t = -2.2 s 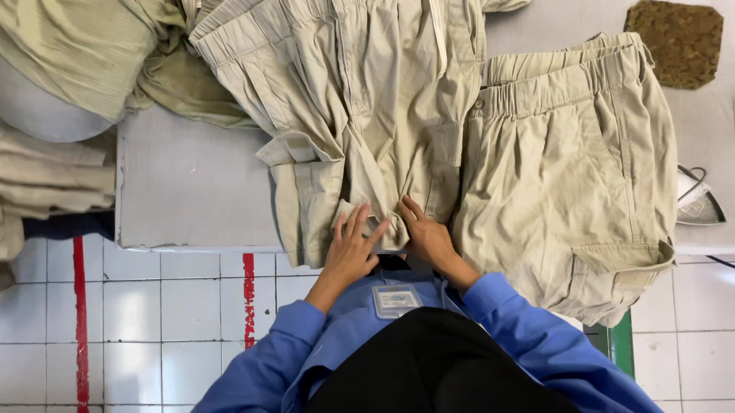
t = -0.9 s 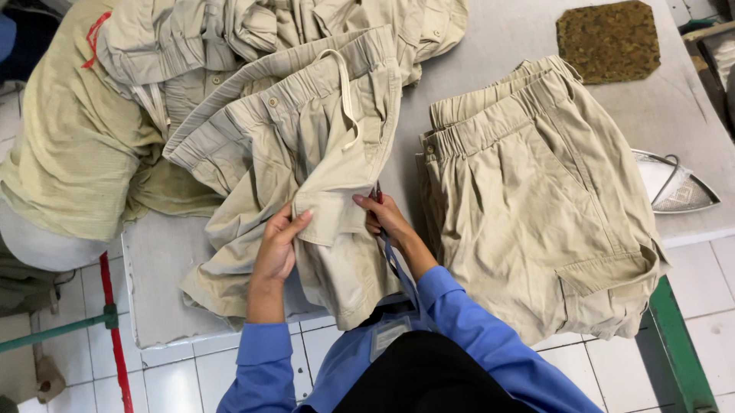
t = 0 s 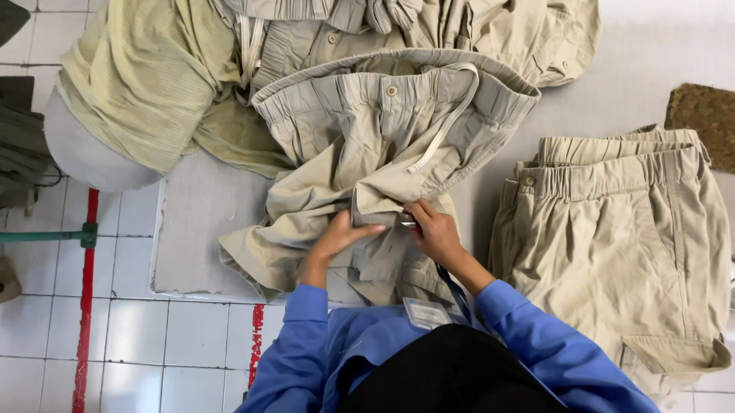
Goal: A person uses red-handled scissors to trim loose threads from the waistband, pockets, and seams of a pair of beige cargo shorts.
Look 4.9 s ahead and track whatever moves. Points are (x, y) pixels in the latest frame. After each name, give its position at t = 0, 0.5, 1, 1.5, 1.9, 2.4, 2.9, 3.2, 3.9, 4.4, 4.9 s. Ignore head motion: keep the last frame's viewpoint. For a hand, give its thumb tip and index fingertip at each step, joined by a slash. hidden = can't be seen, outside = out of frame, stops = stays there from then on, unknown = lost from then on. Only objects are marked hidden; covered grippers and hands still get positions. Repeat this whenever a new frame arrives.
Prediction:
red-handled thread scissors: (410, 224) (444, 171) (456, 169) (455, 172) (466, 191) (490, 173) (513, 154) (498, 232) (531, 252) (561, 272) (525, 282)
beige cargo shorts: (373, 172) (371, 173) (373, 170) (378, 164) (383, 164) (380, 162) (383, 169) (385, 177) (382, 185) (381, 192) (380, 192)
left hand: (385, 235)/(382, 219) (357, 226)/(352, 217) (387, 212)/(379, 193) (404, 233)/(412, 226) (396, 219)/(390, 205) (439, 239)/(440, 251) (379, 231)/(364, 212) (383, 256)/(394, 243) (353, 254)/(348, 250) (359, 268)/(362, 268) (374, 292)/(379, 280)
right hand: (413, 232)/(405, 215) (435, 178)/(437, 181) (437, 184)/(437, 188) (451, 177)/(455, 172) (436, 202)/(452, 208) (462, 184)/(469, 197) (501, 163)/(510, 168) (484, 231)/(495, 217) (497, 258)/(495, 256) (532, 261)/(528, 273) (499, 285)/(501, 287)

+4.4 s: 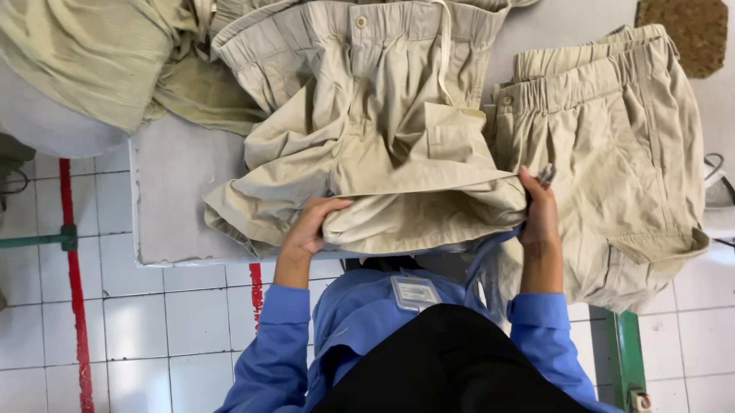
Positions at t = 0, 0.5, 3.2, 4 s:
red-handled thread scissors: (546, 177) (512, 199) hidden (600, 171)
beige cargo shorts: (362, 126) (360, 127) (692, 183) (614, 130)
left hand: (349, 211)/(352, 212) (366, 228)/(370, 218) (503, 295)/(513, 261) outside
right hand: (517, 171)/(515, 185) (488, 205)/(490, 209) (730, 361)/(717, 334) (591, 170)/(607, 156)

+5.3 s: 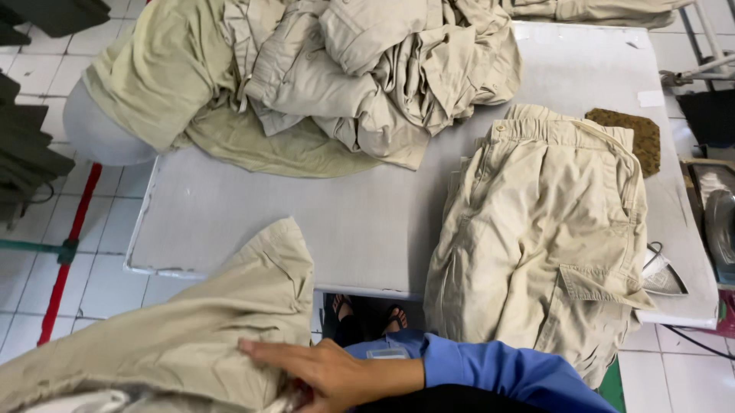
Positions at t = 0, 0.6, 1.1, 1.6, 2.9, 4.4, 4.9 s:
red-handled thread scissors: hidden outside (463, 294) (443, 210) (417, 194) (443, 200) (424, 234)
beige cargo shorts with red tag: (184, 338) (144, 388) (186, 387) (300, 228) (298, 195) (294, 195) outside
right hand: outside/(258, 347) outside/(208, 396) (432, 324)/(423, 302) (431, 213)/(436, 204) (408, 198)/(418, 185) (428, 204)/(439, 211) (463, 188)/(448, 153)

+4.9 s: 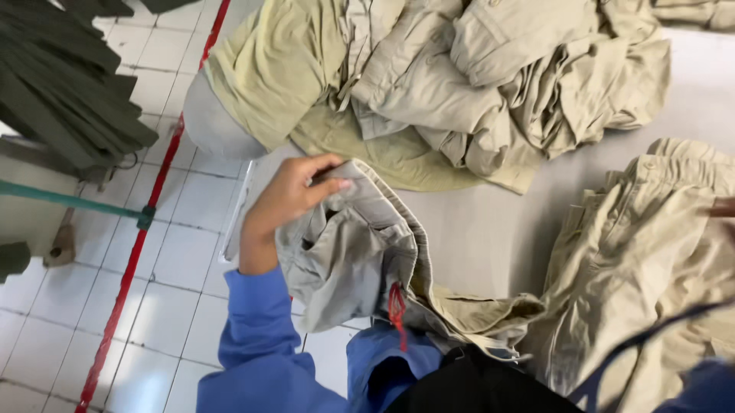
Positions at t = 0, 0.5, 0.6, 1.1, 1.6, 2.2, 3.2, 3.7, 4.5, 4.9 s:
red-handled thread scissors: (544, 266) (519, 306) (546, 291) outside (577, 331) (546, 292) (609, 320) (571, 292) (359, 209) (388, 204)
beige cargo shorts with red tag: (373, 264) (384, 259) (390, 260) (475, 211) (438, 247) (438, 245) (441, 248) (440, 251) (434, 229) (434, 232)
left hand: (347, 181)/(347, 175) (345, 188)/(344, 177) (342, 189)/(342, 181) (285, 78)/(275, 89) (312, 275)/(335, 271) (350, 288)/(355, 295) (377, 287)/(385, 295) (354, 233)/(327, 229) (357, 232)/(347, 232) (362, 227)/(366, 221)
right hand: (656, 245)/(641, 199) (502, 319)/(513, 284) (517, 310)/(527, 293) outside (567, 342)/(569, 343) (536, 303)/(545, 272) (589, 311)/(593, 304) (557, 298)/(562, 296) (364, 219)/(362, 210) (382, 216)/(387, 213)

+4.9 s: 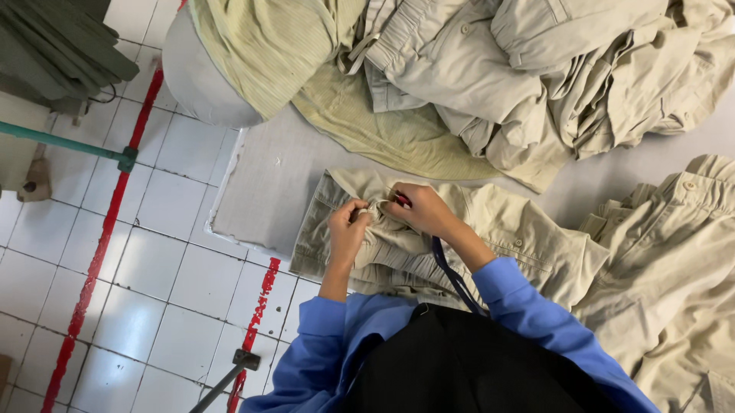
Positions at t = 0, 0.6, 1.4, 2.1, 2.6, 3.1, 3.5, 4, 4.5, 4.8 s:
red-handled thread scissors: (400, 200) (441, 207) (510, 247) (519, 262) (535, 266) (528, 259) (536, 235) (555, 257) (540, 232) (537, 237)
beige cargo shorts with red tag: (448, 239) (447, 247) (454, 249) (448, 248) (445, 247) (439, 245) (451, 249) (460, 254) (468, 261) (473, 261)
left hand: (369, 225)/(373, 219) (404, 240)/(414, 231) (465, 275)/(471, 268) (498, 257)/(493, 249) (511, 254)/(508, 244) (513, 253)/(511, 249) (508, 255)/(499, 245) (520, 265)/(513, 261) (528, 283)/(521, 278) (542, 285)/(541, 278)
right hand: (391, 213)/(397, 209) (430, 222)/(432, 220) (521, 266)/(520, 248) (533, 276)/(530, 265) (540, 286)/(537, 264) (544, 272)/(535, 256) (535, 251)/(542, 246) (553, 267)/(552, 254) (529, 246)/(534, 245) (528, 259)/(524, 259)

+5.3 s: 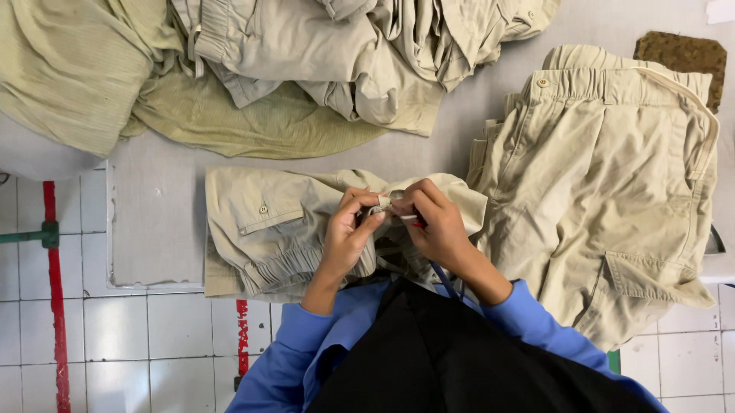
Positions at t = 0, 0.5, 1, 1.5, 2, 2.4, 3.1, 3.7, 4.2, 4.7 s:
red-handled thread scissors: (413, 218) (441, 191) (405, 212) (422, 191) (398, 218) (397, 224) (405, 228) (451, 216) (462, 223) (417, 235)
beige cargo shorts with red tag: (333, 227) (322, 222) (328, 221) (327, 223) (327, 230) (325, 241) (328, 246) (340, 238) (334, 240) (329, 226)
left hand: (385, 219)/(384, 210) (386, 212)/(384, 205) (392, 216)/(394, 209) (391, 215)/(390, 207) (391, 223)/(390, 209) (392, 230)/(389, 216) (361, 218)/(368, 230) (385, 211)/(379, 214) (376, 210)/(377, 189) (417, 201)/(424, 207)
right hand: (400, 214)/(399, 212) (415, 225)/(422, 186) (407, 218)/(400, 205) (417, 212)/(413, 183) (403, 232)/(402, 216) (401, 232)/(400, 223) (391, 234)/(395, 226) (437, 226)/(454, 208) (448, 219)/(453, 211) (412, 241)/(416, 214)

